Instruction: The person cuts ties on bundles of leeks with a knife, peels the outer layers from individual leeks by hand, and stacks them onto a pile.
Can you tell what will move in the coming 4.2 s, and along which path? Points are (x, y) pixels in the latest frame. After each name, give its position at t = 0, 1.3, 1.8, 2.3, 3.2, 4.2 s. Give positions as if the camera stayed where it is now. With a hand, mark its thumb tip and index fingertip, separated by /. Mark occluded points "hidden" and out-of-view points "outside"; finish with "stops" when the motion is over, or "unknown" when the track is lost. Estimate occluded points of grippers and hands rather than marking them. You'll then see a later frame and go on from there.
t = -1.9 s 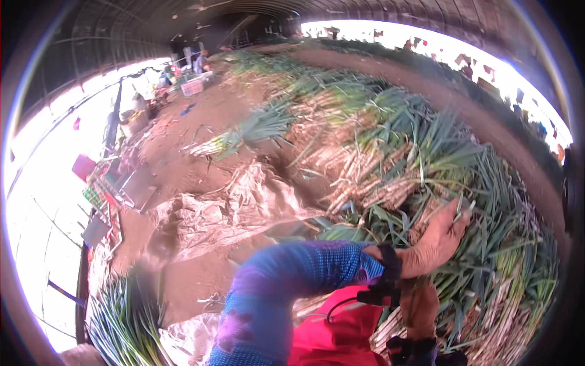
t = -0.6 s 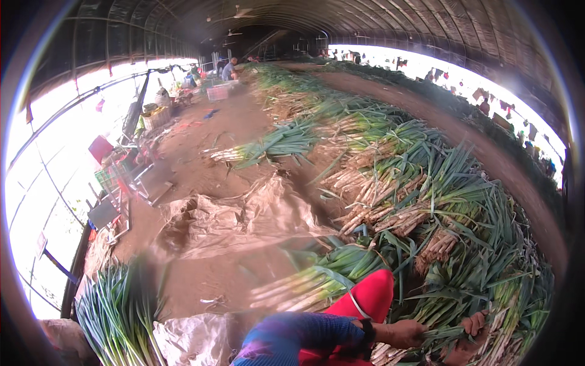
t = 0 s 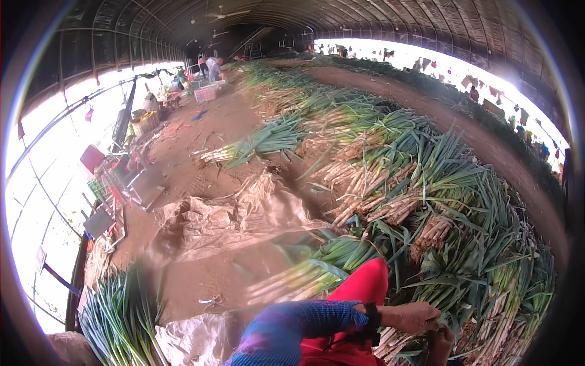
strip of green leek leaves: (441, 324) outside hidden hidden hidden hidden
leek with green leaves: hidden hidden hidden hidden (421, 318) (442, 363)
left hand: (431, 329)/(427, 325) outside (404, 362)/(413, 357) (377, 308)/(387, 307) (435, 267)/(438, 266) (420, 341)/(417, 342)
right hand: (428, 335)/(429, 329) outside unknown

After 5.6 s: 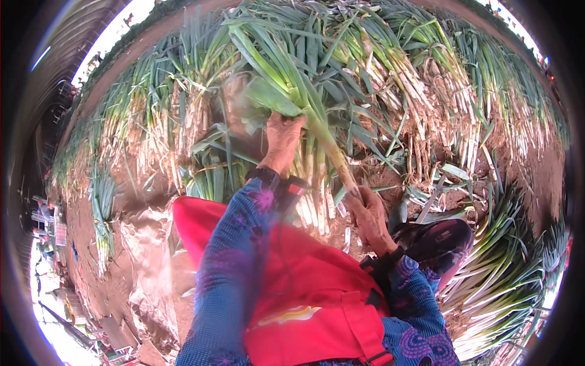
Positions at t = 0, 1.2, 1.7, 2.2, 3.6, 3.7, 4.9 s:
leek with green leaves: (315, 124) (299, 138) (299, 147) (298, 154) (292, 132) (316, 136) (312, 157)
left hand: (308, 115)/(300, 106) (303, 138)/(286, 129) (331, 162)/(325, 147) (370, 166)/(367, 142) (272, 102)/(291, 114) (302, 104)/(319, 118) (334, 146)/(334, 151)
right hand: (349, 197)/(349, 196) (333, 199)/(339, 192) (339, 202)/(344, 196) (324, 198)/(325, 188) (340, 179)/(339, 174) (338, 177)/(334, 170) (349, 181)/(338, 180)

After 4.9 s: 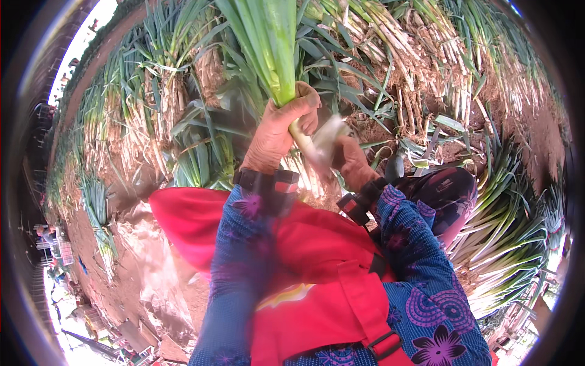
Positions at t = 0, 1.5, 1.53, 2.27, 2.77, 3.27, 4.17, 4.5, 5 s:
leek with green leaves: (292, 114) (243, 126) (244, 125) (253, 104) (376, 58) (546, 213) hidden hidden hidden
left hand: (312, 96)/(314, 102) (238, 113)/(249, 111) (238, 115)/(250, 112) (240, 93)/(255, 87) (391, 32)/(397, 23) (484, 219)/(483, 222) (199, 105)/(204, 94) (199, 93)/(206, 92) (201, 99)/(210, 97)
right hand: (337, 136)/(326, 137) (289, 162)/(292, 157) (290, 163)/(292, 158) (349, 134)/(333, 136) (361, 193)/(358, 176) (504, 264)/(492, 244) (500, 113)/(488, 105) (333, 109)/(326, 112) (320, 175)/(328, 173)

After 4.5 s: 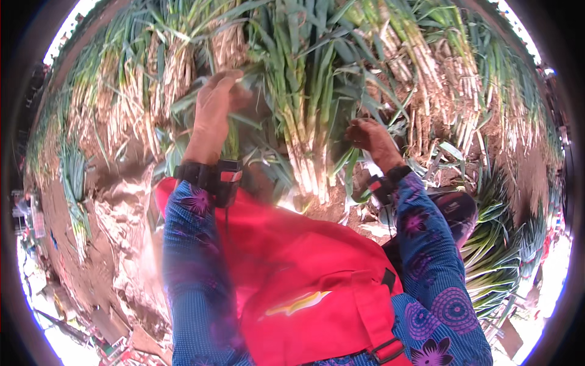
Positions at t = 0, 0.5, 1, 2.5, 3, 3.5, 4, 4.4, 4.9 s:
leek with green leaves: hidden (330, 132) (337, 116) (371, 90) (351, 98) (291, 91) (246, 96) (349, 109) (355, 105)
left hand: (234, 72)/(241, 72) (240, 80)/(248, 80) (276, 102)/(279, 102) (378, 80)/(371, 74) (351, 81)/(350, 80) (259, 60)/(254, 67) (238, 65)/(231, 62) (359, 79)/(354, 80) (359, 89)/(356, 83)
right hand: (362, 121)/(353, 122) (323, 179)/(328, 178) (346, 158)/(337, 161) (378, 122)/(377, 114) (378, 132)/(375, 125) (412, 145)/(407, 148) (469, 162)/(466, 161) (377, 125)/(356, 117) (383, 131)/(377, 122)

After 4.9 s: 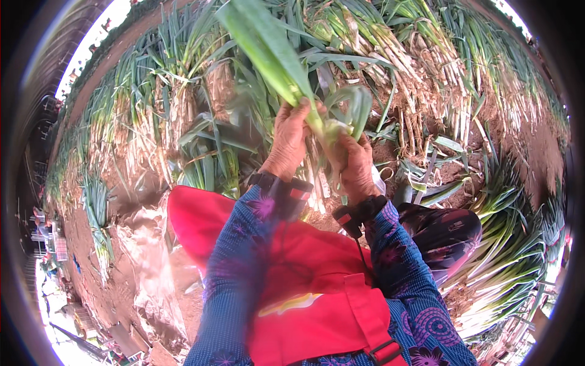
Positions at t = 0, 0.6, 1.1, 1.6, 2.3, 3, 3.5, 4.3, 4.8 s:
leek with green leaves: (311, 114) (217, 144) (199, 140) (235, 107) (245, 116) (238, 124) (214, 152) (236, 145) (219, 136)
left hand: (306, 99)/(308, 95) (169, 129)/(180, 129) (143, 139)/(152, 135) (217, 86)/(220, 87) (227, 87)/(224, 90) (201, 100)/(212, 103) (146, 140)/(165, 136) (173, 132)/(184, 129) (160, 121)/(166, 117)
right hand: (343, 132)/(339, 126) (423, 140)/(416, 139) (407, 145)/(411, 145) (311, 168)/(314, 157) (316, 171)/(322, 168) (352, 154)/(348, 156) (421, 156)/(421, 161) (338, 164)/(333, 160) (406, 154)/(405, 139)

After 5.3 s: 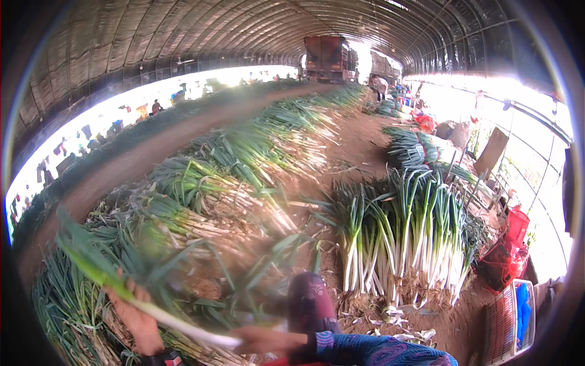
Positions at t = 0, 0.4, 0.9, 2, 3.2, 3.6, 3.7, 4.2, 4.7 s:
leek with green leaves: (146, 307) (323, 193) (349, 240) hidden hidden hidden hidden hidden hidden
leek with green leaves: hidden hidden hidden (195, 320) (195, 319) (183, 310) (178, 312) (142, 328) (142, 327)
left hand: (107, 287)/(119, 271) (296, 286)/(295, 265) (151, 335)/(149, 328) (131, 343)/(132, 341) (168, 339)/(167, 340) (191, 336)/(181, 329) (184, 333)/(171, 324) (148, 326)/(135, 323) (149, 331)/(135, 330)
right hand: (237, 350)/(225, 339) (324, 277)/(320, 266) (353, 251)/(353, 249) (208, 328)/(207, 328) (212, 325)/(210, 320) (202, 325)/(201, 320) (196, 325)/(194, 320) (164, 337)/(161, 333) (163, 339)/(160, 336)

